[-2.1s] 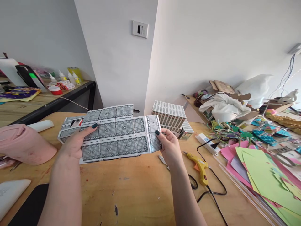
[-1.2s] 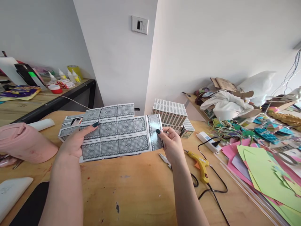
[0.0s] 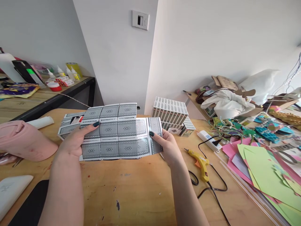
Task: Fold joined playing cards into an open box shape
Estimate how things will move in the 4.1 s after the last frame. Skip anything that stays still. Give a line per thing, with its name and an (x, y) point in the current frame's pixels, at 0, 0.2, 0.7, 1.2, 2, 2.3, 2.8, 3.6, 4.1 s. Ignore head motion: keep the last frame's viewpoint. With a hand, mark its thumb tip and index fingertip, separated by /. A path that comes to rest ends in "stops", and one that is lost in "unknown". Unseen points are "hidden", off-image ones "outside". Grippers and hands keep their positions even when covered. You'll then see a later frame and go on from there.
sheet of joined gray-backed playing cards: (118, 131) (117, 131) (118, 130) (118, 131) (117, 131) (120, 132) (122, 132) (121, 133) (128, 134)
left hand: (101, 126)/(102, 119) (101, 126)/(102, 120) (102, 127)/(103, 119) (104, 126)/(105, 120) (106, 125)/(107, 120) (111, 125)/(111, 120) (113, 127)/(112, 120) (113, 126)/(112, 121) (118, 131)/(114, 124)
right hand: (153, 134)/(150, 130) (154, 133)/(149, 130) (153, 133)/(150, 131) (153, 134)/(149, 130) (142, 138)/(153, 122) (143, 135)/(153, 121) (147, 134)/(148, 124) (144, 136)/(153, 121) unknown

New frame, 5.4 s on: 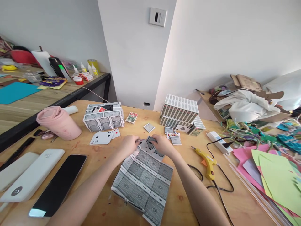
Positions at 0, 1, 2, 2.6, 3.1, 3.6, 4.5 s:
left hand: (141, 141)/(141, 145) (135, 142)/(135, 145) (136, 142)/(142, 141) (136, 146)/(143, 144) (137, 146)/(142, 145) stops

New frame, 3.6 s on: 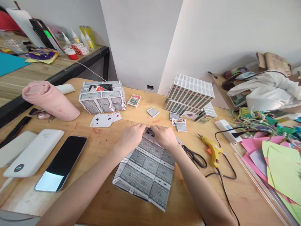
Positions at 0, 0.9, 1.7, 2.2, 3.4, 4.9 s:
sheet of joined gray-backed playing cards: (146, 166) (145, 166) (144, 162) (143, 136) (143, 135) (140, 136)
left hand: (140, 132)/(144, 132) (141, 131)/(141, 134) (140, 127)/(142, 131) (115, 117)/(121, 115) (157, 135)/(155, 125) (123, 130)/(126, 118)
right hand: (156, 132)/(152, 132) (154, 131)/(151, 132) (153, 133)/(149, 125) (166, 130)/(163, 129) unknown

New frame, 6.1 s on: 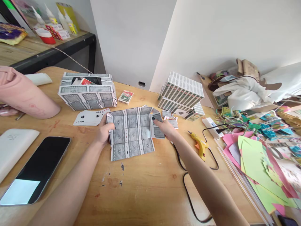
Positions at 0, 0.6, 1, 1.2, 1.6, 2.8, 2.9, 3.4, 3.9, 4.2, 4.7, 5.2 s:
right hand: (153, 120)/(152, 125) (152, 125)/(152, 126) (152, 130)/(151, 129) (153, 129)/(151, 127) (152, 129)/(151, 127) (153, 127)/(150, 129) (153, 127)/(150, 129) (152, 127)/(150, 131) (150, 126)/(147, 129) (153, 117)/(147, 119) (155, 119)/(151, 118) (155, 119)/(151, 123)

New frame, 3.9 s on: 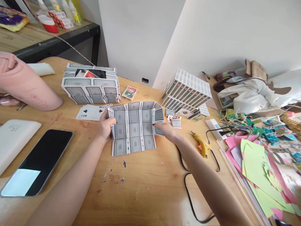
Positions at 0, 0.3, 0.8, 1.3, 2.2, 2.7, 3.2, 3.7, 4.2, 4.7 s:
sheet of joined gray-backed playing cards: (135, 128) (137, 129) (137, 133) (136, 134) (133, 142) (133, 145) (134, 148) (134, 150) (136, 154) (143, 150)
left hand: (117, 121)/(116, 115) (117, 123)/(117, 118) (120, 124)/(119, 119) (121, 125)/(121, 120) (149, 117)/(150, 120) (149, 119)/(153, 120) (150, 122)/(153, 121) (147, 123)/(150, 125) (151, 125)/(152, 128) (131, 123)/(133, 121)
right hand: (154, 124)/(150, 127) (157, 115)/(151, 117) (159, 117)/(155, 116) (159, 118)/(155, 121) (157, 125)/(154, 124) (156, 124)/(154, 125) (155, 127)/(153, 127) (155, 129)/(153, 129) (155, 129)/(153, 129) (161, 129)/(159, 118)

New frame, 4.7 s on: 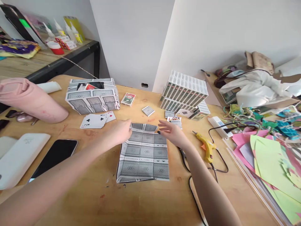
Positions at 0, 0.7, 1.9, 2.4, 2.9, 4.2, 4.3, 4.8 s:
sheet of joined gray-backed playing cards: (143, 153) (143, 157) (142, 161) (156, 129) (156, 153) (149, 133) (151, 135) (158, 141)
left hand: (130, 128)/(132, 125) (135, 129)/(143, 127) (142, 133)/(140, 136) (133, 112)/(134, 110) (155, 113)/(157, 118) (151, 120)/(158, 112) (155, 123)/(162, 114) (160, 121)/(161, 118)
right hand: (160, 131)/(158, 121) (152, 131)/(147, 125) (148, 134)/(149, 131) (179, 117)/(164, 118) (166, 120)/(151, 115) (165, 122)/(169, 107) (171, 121)/(169, 107) (178, 118)/(167, 107)

